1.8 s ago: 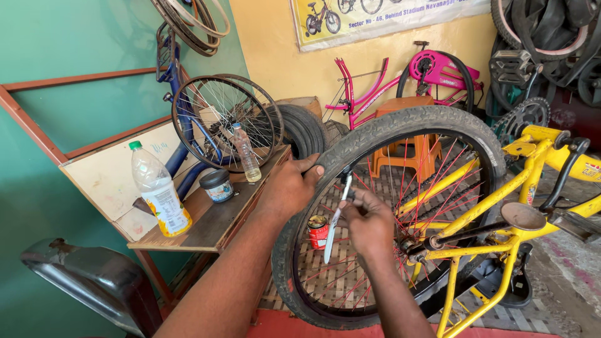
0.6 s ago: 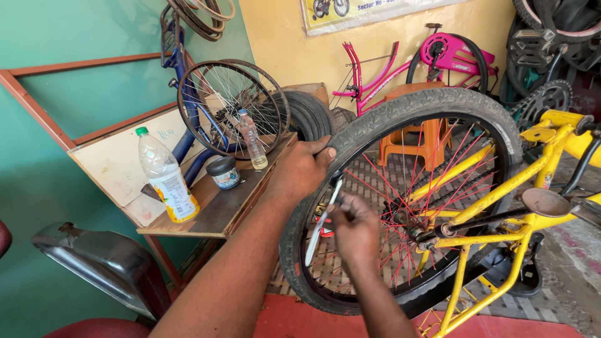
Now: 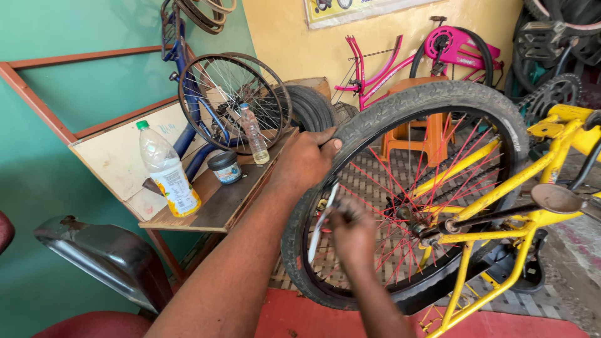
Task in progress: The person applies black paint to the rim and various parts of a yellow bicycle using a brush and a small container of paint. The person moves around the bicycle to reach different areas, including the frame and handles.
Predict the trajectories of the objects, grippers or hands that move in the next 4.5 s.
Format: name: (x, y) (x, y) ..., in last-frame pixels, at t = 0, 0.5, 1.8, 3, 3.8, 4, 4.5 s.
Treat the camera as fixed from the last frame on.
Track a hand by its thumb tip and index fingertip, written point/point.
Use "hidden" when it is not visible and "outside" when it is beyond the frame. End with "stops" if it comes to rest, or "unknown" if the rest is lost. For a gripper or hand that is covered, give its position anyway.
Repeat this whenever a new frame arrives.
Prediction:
white toothbrush: (321, 221) (331, 208) (317, 243) (319, 242) (323, 238) (319, 251) (321, 239)
right hand: (330, 212)/(330, 206) (338, 196)/(338, 189) (322, 232)/(323, 234) (323, 233)/(324, 223) (329, 228)/(329, 219) (320, 238)/(321, 233) (329, 218)/(327, 214)

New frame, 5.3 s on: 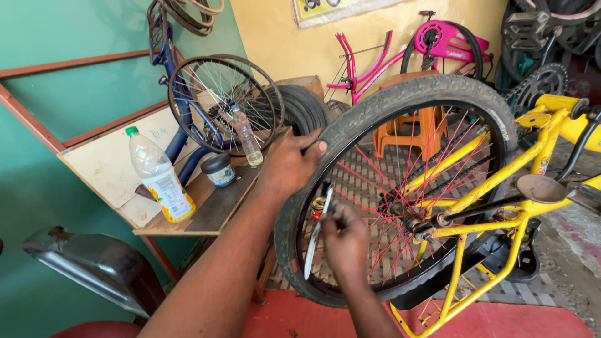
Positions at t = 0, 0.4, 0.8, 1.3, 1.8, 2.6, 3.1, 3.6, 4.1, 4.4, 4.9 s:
yellow bicycle: (477, 191) (476, 194) (474, 194) (469, 193) (476, 190) (478, 193) (474, 194) (465, 196) (472, 198) (471, 199) (484, 181)
white toothbrush: (316, 231) (320, 221) (312, 219) (314, 216) (315, 233) (324, 214) (320, 214) (313, 221) (336, 194) (306, 222) (368, 179)
left hand: (323, 146)/(316, 131) (313, 156)/(306, 141) (312, 158)/(307, 142) (301, 166)/(297, 149) (312, 155)/(306, 137) (312, 166)/(306, 146) (298, 186)/(296, 165) (306, 166)/(299, 142) (300, 181)/(291, 159) (306, 165)/(301, 143) (282, 222)/(274, 201)
right hand: (325, 214)/(325, 208) (328, 201)/(327, 197) (322, 202)/(321, 199) (323, 200)/(320, 190) (324, 217)/(322, 210) (335, 196)/(333, 190) (330, 196)/(326, 189) (323, 199)/(320, 192) (349, 180)/(348, 174) (318, 207)/(316, 200) (383, 164)/(382, 150)

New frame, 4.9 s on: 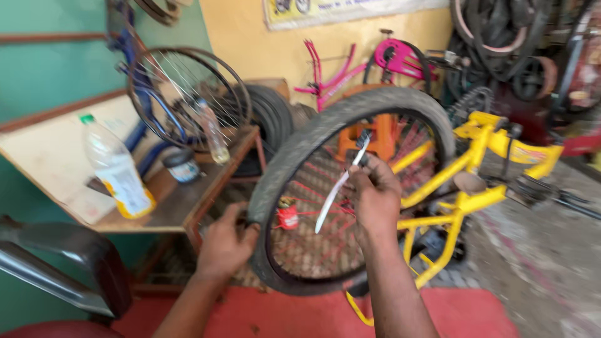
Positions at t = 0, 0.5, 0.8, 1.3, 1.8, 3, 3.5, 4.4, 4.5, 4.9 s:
yellow bicycle: (441, 188) (444, 194) (449, 185) (449, 187) (453, 188) (469, 176) stops
white toothbrush: (340, 184) (429, 180) (461, 150) (489, 152) (515, 157) (138, 230) (228, 180) outside outside outside
small open can of black paint: hidden hidden hidden hidden hidden outside (36, 328) outside outside outside
left hand: (255, 225)/(247, 204) (295, 213)/(275, 198) (290, 226)/(274, 207) (288, 281)/(277, 254) (286, 245)/(273, 228) outside (85, 323)/outside outside/(581, 231) outside/(578, 228) outside/(596, 222)
right hand: (354, 171)/(353, 158) (429, 167)/(422, 147) (466, 146)/(454, 136) (494, 130)/(476, 123) (521, 132)/(503, 129) (143, 248)/(119, 210) (242, 207)/(230, 175) outside outside outside

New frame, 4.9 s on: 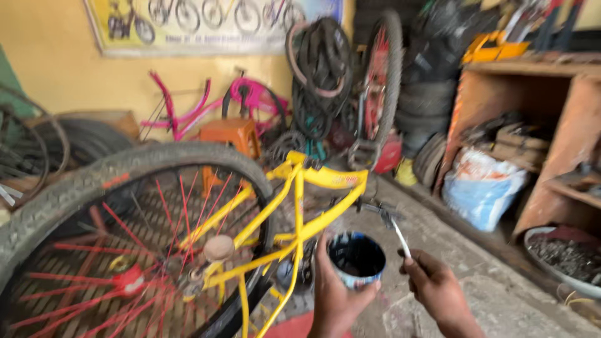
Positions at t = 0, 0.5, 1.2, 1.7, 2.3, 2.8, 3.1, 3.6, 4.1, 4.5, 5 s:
yellow bicycle: (282, 202) (282, 202) (282, 202) (282, 202) (282, 202) (282, 202) (282, 195) (275, 219) (288, 222) (314, 232) (408, 246)
white toothbrush: (403, 244) (378, 276) (397, 288) (401, 305) hidden hidden hidden hidden outside stops
small open can of black paint: (356, 260) (364, 279) (368, 281) (371, 294) hidden hidden hidden hidden outside stops
left hand: (374, 284)/(321, 239) (375, 294)/(338, 250) (378, 297)/(347, 253) (377, 309)/(346, 255) (304, 300)/(288, 255) (307, 253)/(314, 227) (195, 119)/(183, 97) (186, 154)/(174, 145) (200, 189)/(189, 175) (250, 209)/(224, 199) (599, 186)/(523, 196)
right hand: (407, 262)/(403, 266) (393, 279)/(387, 271) (411, 254)/(394, 266) (397, 287)/(387, 293) (383, 293)/(382, 299) unknown

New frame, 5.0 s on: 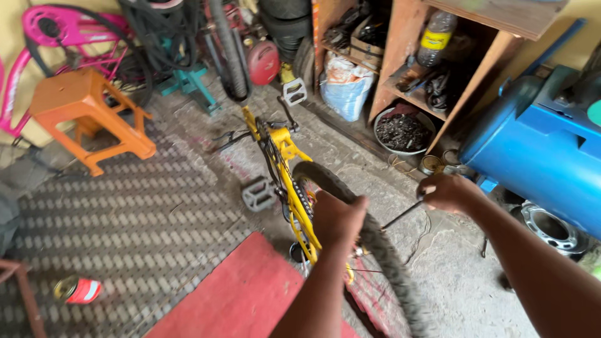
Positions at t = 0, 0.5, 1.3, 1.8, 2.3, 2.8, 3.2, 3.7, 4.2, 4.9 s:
yellow bicycle: (291, 178) (298, 167) (272, 145) (278, 148) (274, 149) (257, 172) (237, 199) (240, 203) (245, 213) (297, 163)
left hand: (363, 198)/(332, 202) (368, 193)/(339, 199) (174, 27)/(163, 18) (214, 13)/outside (214, 33)/(226, 10) (144, 94)/(150, 70) (108, 126)/(113, 104) (121, 137)/(130, 117) (150, 150)/(143, 146) (172, 105)/(166, 101)
right hand: (422, 202)/(414, 199) (440, 196)/(431, 178) (360, 183)/(367, 172) (360, 193)/(368, 189) (343, 211)/(366, 202) (310, 192)/(326, 195) (273, 216)/(282, 220) (264, 247)/(268, 254) (259, 237)/(259, 244) (314, 170)/(314, 175)

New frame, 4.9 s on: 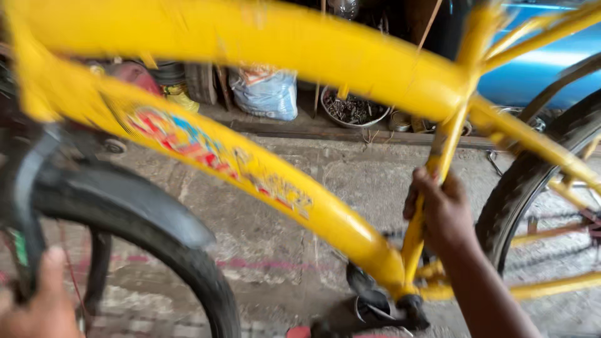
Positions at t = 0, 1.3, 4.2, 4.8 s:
yellow bicycle: (347, 188) (415, 156) (497, 182) (451, 173)
left hand: (68, 242)/(47, 244) (268, 168)/(258, 170) (338, 198)/(331, 192) (290, 211)/(289, 203)
right hand: (417, 174)/(418, 183) (482, 137)/(493, 137) (397, 254)/(404, 242) (393, 246)/(395, 238)

